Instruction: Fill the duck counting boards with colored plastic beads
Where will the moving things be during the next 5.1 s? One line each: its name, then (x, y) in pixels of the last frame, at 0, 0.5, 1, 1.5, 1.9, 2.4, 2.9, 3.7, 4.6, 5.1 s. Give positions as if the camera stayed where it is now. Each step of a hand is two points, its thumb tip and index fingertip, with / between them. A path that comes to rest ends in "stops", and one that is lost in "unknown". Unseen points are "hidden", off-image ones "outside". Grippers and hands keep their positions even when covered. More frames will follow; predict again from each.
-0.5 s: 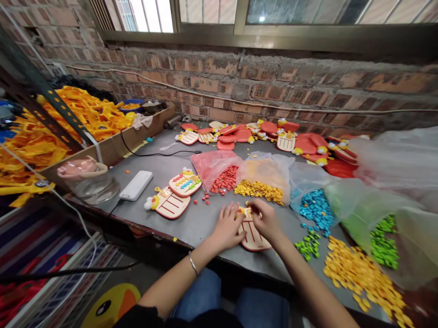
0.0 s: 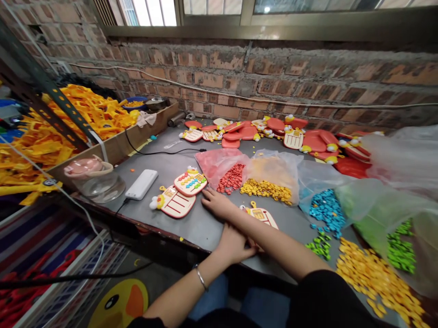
cream and red duck counting board: (261, 221) (260, 239) stops
left hand: (259, 250)/(254, 218) (258, 260)/(253, 227) (254, 258)/(248, 225) (254, 258)/(247, 213) (253, 258)/(248, 214) (253, 256)/(249, 215) (253, 255)/(250, 215) (251, 256)/(248, 218) (252, 254)/(250, 215) (253, 256)/(251, 216)
right hand: (203, 204)/(202, 203) (230, 197)/(227, 197) (269, 216)/(266, 215) (267, 226)/(265, 219) (250, 233)/(246, 225) (253, 202)/(249, 201) (269, 219)/(267, 224) (233, 201)/(229, 197) (268, 218)/(268, 223) (251, 231)/(246, 227)

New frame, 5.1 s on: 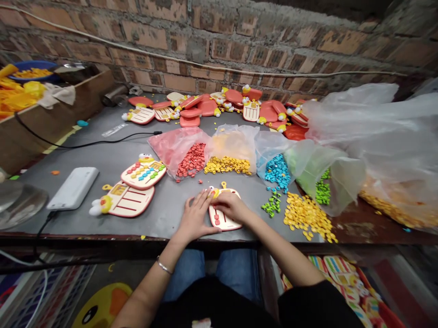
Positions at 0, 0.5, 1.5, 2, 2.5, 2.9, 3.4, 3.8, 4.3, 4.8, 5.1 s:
yellow plastic bead: hidden hidden hidden hidden hidden (241, 190) (233, 207) (227, 222) stops
yellow plastic bead: hidden hidden hidden hidden hidden hidden hidden hidden hidden (245, 185) (237, 192)
left hand: (220, 230)/(215, 194) (220, 229)/(213, 194) (220, 229)/(215, 194) (220, 230)/(216, 195) (218, 228)/(219, 201) (226, 231)/(224, 200) (226, 231)/(223, 198) (225, 231)/(223, 197) (225, 232)/(224, 204) stops
right hand: (216, 208)/(211, 206) (201, 183)/(198, 185) (235, 194)/(235, 199) (216, 207)/(214, 206) (223, 170)/(220, 172) (241, 192)/(239, 192) (236, 201)/(235, 202) (227, 209)/(224, 201) (231, 170)/(228, 171) (245, 186)/(242, 185) (239, 191)/(237, 192)

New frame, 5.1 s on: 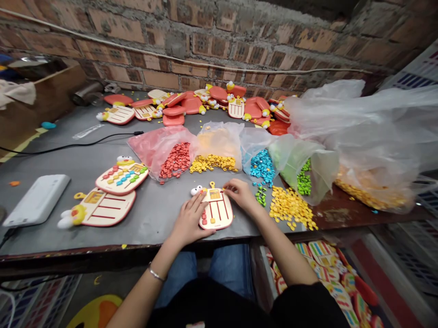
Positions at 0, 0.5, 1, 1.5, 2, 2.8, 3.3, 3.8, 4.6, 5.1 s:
yellow plastic bead: (222, 190) (218, 202) (213, 218) stops
right hand: (225, 188)/(223, 190) (215, 200)/(211, 198) (230, 183)/(227, 183) (222, 195)/(219, 197) (212, 202)/(207, 196) (222, 186)/(219, 184) (223, 195)/(222, 200) (221, 202)/(216, 198) (214, 174)/(212, 176) (228, 191)/(227, 188)

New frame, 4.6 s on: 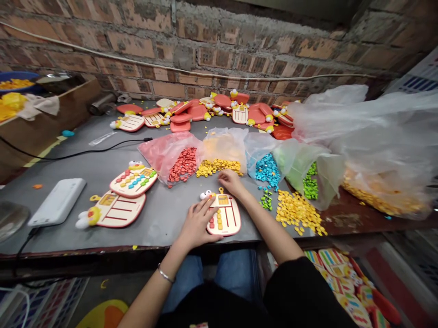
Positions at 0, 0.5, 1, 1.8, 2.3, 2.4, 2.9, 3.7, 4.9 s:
blue plastic bead: hidden hidden hidden (260, 176) (245, 193) (235, 196) (233, 199) (230, 205) (228, 225)
left hand: (220, 237)/(219, 209) (220, 237)/(218, 206) (219, 236)/(216, 200) (218, 235)/(218, 204) (219, 235)/(220, 210) stops
right hand: (220, 178)/(218, 180) (234, 194)/(233, 192) (231, 196)/(229, 197) (254, 178)/(252, 177) (246, 194)/(245, 193) (237, 197)/(236, 197) (230, 196)/(230, 197) (228, 206)/(231, 206) (255, 183)/(251, 180)

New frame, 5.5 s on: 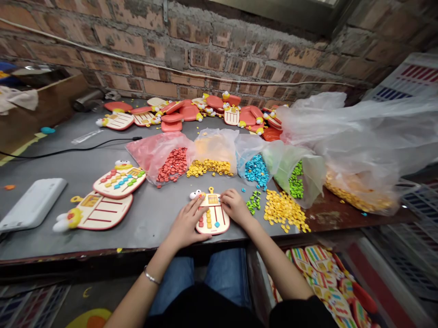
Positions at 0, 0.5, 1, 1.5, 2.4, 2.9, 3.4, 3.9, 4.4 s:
blue plastic bead: (228, 201) (216, 220) stops
blue plastic bead: hidden hidden (233, 191) hidden hidden hidden (217, 215) stops
blue plastic bead: hidden hidden hidden hidden hidden hidden hidden (246, 188) (220, 196)
right hand: (222, 201)/(220, 206) (216, 215)/(213, 208) (233, 192)/(231, 190) (221, 201)/(216, 198) (223, 206)/(219, 207) (214, 208)/(215, 212) (246, 193)/(243, 194) (245, 189)/(244, 188) (222, 200)/(219, 201)

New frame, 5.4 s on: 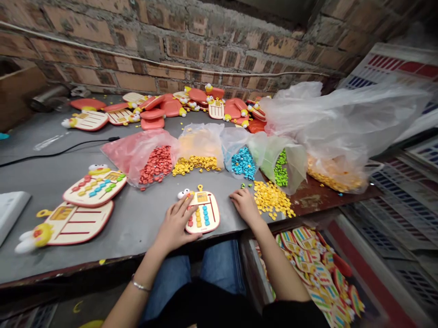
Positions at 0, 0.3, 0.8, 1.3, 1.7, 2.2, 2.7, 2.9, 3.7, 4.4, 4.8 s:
green plastic bead: hidden (217, 193) (216, 206) (215, 221) stops
green plastic bead: hidden hidden hidden (227, 193) (222, 202) (214, 215) stops
green plastic bead: hidden hidden hidden hidden hidden hidden (208, 195) (213, 211) stops
right hand: (232, 197)/(228, 198) (218, 193)/(216, 193) (215, 203)/(213, 204) (227, 193)/(224, 192) (210, 200)/(210, 202) (239, 202)/(234, 200) (208, 199)/(205, 200) (228, 197)/(223, 193) (211, 203)/(209, 205) (261, 184)/(258, 184) (261, 185)/(258, 185)

